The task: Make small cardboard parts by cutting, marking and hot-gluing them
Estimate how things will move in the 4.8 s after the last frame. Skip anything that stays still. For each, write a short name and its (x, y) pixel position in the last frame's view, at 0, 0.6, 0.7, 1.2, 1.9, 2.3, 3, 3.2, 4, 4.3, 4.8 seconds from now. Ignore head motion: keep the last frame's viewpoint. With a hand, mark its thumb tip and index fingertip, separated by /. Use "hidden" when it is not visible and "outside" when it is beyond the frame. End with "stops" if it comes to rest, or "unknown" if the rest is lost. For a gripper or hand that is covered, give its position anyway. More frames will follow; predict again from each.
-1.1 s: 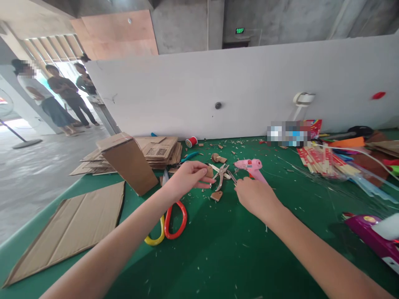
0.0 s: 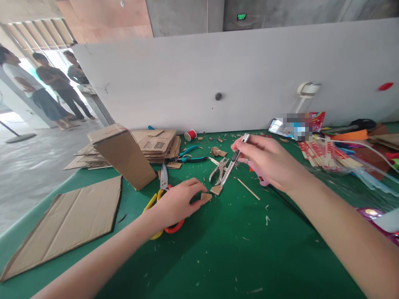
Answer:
small cardboard piece: (206, 197) (206, 197) (207, 198) (206, 198) (202, 190) (203, 195) (201, 195) (197, 189) (196, 198) (198, 204) (194, 208)
black and clear pen: (233, 161) (212, 186) (212, 188) (217, 166) (243, 186) stops
left hand: (205, 200)/(207, 196) (205, 209)/(210, 203) (207, 212)/(210, 204) (201, 202)/(205, 203) (200, 190)/(197, 191) (207, 198)/(202, 205) (200, 197)/(196, 216) (196, 191)/(192, 210) (200, 199)/(198, 218) (197, 196)/(196, 219) (194, 195)/(195, 221)
right hand: (237, 144)/(235, 150) (213, 152)/(223, 168) (213, 153)/(223, 168) (210, 158)/(218, 175) (203, 198)/(211, 212) (204, 195)/(210, 214) (200, 200)/(208, 214) (199, 198)/(205, 213) (203, 207)/(208, 223) (202, 208)/(210, 226) (199, 211)/(211, 226)

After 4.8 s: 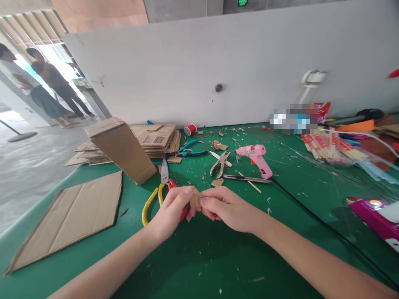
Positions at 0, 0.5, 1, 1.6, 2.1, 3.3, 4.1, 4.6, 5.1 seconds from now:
yellow and red scissors: (163, 186) (163, 186) (163, 186) (195, 195) (203, 188) (227, 171) (226, 172) (225, 172) (221, 174)
small cardboard piece: (196, 200) (201, 194) (182, 170) (182, 171) (172, 164) (178, 145) stops
left hand: (195, 187)/(197, 213) (202, 188)/(203, 212) (180, 167)/(183, 181) (186, 173)/(186, 173) (177, 170)/(177, 168) (190, 144)/(190, 150) stops
right hand: (201, 203)/(213, 218) (199, 200)/(210, 217) (189, 210)/(185, 201) (196, 206)/(209, 192) (213, 198)/(214, 190) (222, 187)/(226, 191) (222, 178)/(224, 186) (220, 186)/(221, 187) (213, 187)/(220, 187)

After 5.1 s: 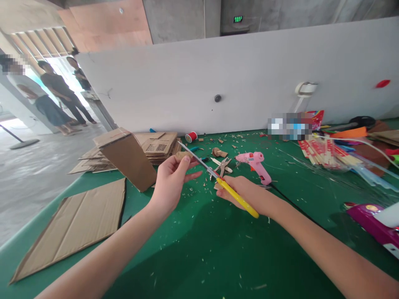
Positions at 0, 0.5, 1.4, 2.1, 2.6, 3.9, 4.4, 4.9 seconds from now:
yellow and red scissors: (221, 181) (228, 172) (228, 171) (217, 185) stops
small cardboard piece: (183, 156) (187, 160) (199, 159) (182, 148) (180, 148) (182, 154) (182, 152) (182, 151)
left hand: (191, 155)/(192, 160) (192, 165)/(185, 166) (198, 168)/(193, 162) (187, 152)/(184, 156) (186, 152)/(182, 159) (188, 157)/(186, 163) (188, 156)/(185, 162) (185, 156)/(182, 159)
right hand: (215, 194)/(221, 193) (222, 177)/(219, 184) (220, 176)/(217, 181) (211, 196)/(209, 193) (213, 199)/(210, 197) (210, 193)/(220, 198) (211, 197)/(217, 200) (207, 194)/(215, 197)

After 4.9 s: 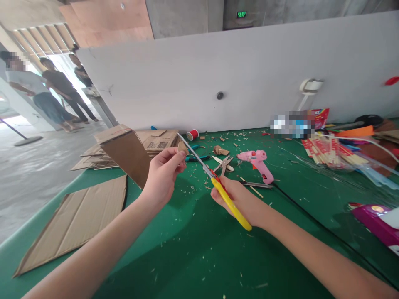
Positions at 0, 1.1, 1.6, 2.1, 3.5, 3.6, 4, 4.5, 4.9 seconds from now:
yellow and red scissors: (216, 183) (215, 184) (209, 174) hidden (177, 175) stops
small cardboard piece: (183, 148) (185, 148) (188, 145) (201, 158) (212, 187) (213, 186) (214, 187) (218, 179) (219, 180)
left hand: (186, 153)/(183, 156) (189, 152)/(187, 157) (192, 151)/(189, 154) (205, 162)/(204, 160) (212, 188)/(212, 189) (213, 189)/(212, 188) (215, 188)/(214, 190) (221, 184)/(218, 186) (219, 184)/(217, 188)
right hand: (208, 192)/(216, 195) (207, 192)/(221, 197) (201, 185)/(209, 189) unknown

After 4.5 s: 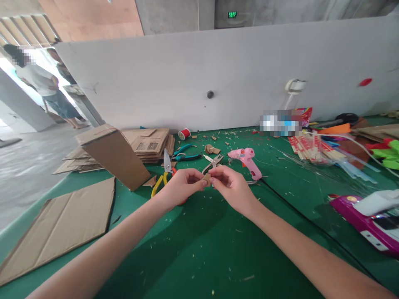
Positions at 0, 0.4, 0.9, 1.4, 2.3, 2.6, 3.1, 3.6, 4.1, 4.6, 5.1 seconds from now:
pink hot glue gun: (246, 158) (246, 158) (246, 158) (246, 158) (246, 158) (246, 158) (246, 158) (248, 152) (236, 160) (247, 152) (236, 169)
small cardboard piece: (206, 178) (207, 179) (210, 179) (210, 179) (208, 188) (210, 196) (211, 193) (211, 192) (209, 191) (206, 190) (205, 191)
small cardboard piece with a hole: (208, 179) (208, 179) (210, 179) (211, 180) (210, 188) (212, 196) (212, 191) (211, 191) (209, 190) (207, 190) (205, 190)
left hand: (209, 182)/(207, 184) (208, 183)/(206, 186) (208, 181)/(211, 178) (209, 185)/(214, 178) (207, 190)/(210, 190) (208, 197)/(209, 200) (210, 195)/(206, 199) (207, 195)/(212, 198) (208, 195)/(208, 196) (202, 191)/(206, 191) (200, 194)/(201, 196)
right hand: (211, 180)/(208, 174) (212, 181)/(210, 176) (212, 179)/(214, 175) (214, 175)/(215, 174) (213, 187)/(210, 188) (217, 197)/(215, 200) (246, 178)/(264, 186) (246, 160)/(246, 158) (232, 166)/(231, 164) (239, 159)/(239, 158) (232, 175)/(235, 186)

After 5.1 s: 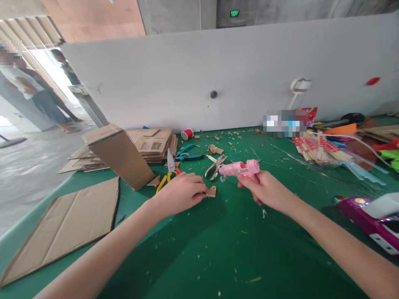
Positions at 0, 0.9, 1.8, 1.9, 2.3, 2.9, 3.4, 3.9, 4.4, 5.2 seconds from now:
pink hot glue gun: (243, 170) (244, 184) (245, 188) (245, 186) (245, 189) (245, 191) stops
left hand: (205, 195)/(206, 197) (211, 198)/(208, 202) (210, 196)/(207, 202) (210, 197)/(207, 201) (210, 197)/(208, 201) (209, 197)/(209, 201) (209, 198)/(213, 200) (208, 199)/(214, 199) (207, 197)/(213, 198) (212, 200)/(213, 189)
right hand: (238, 176)/(241, 187) (240, 191)/(252, 201) (241, 194)/(253, 205) (241, 193)/(253, 204) (242, 197)/(255, 207) (242, 200)/(249, 208) (241, 199)/(251, 209) (241, 201)/(248, 209) stops

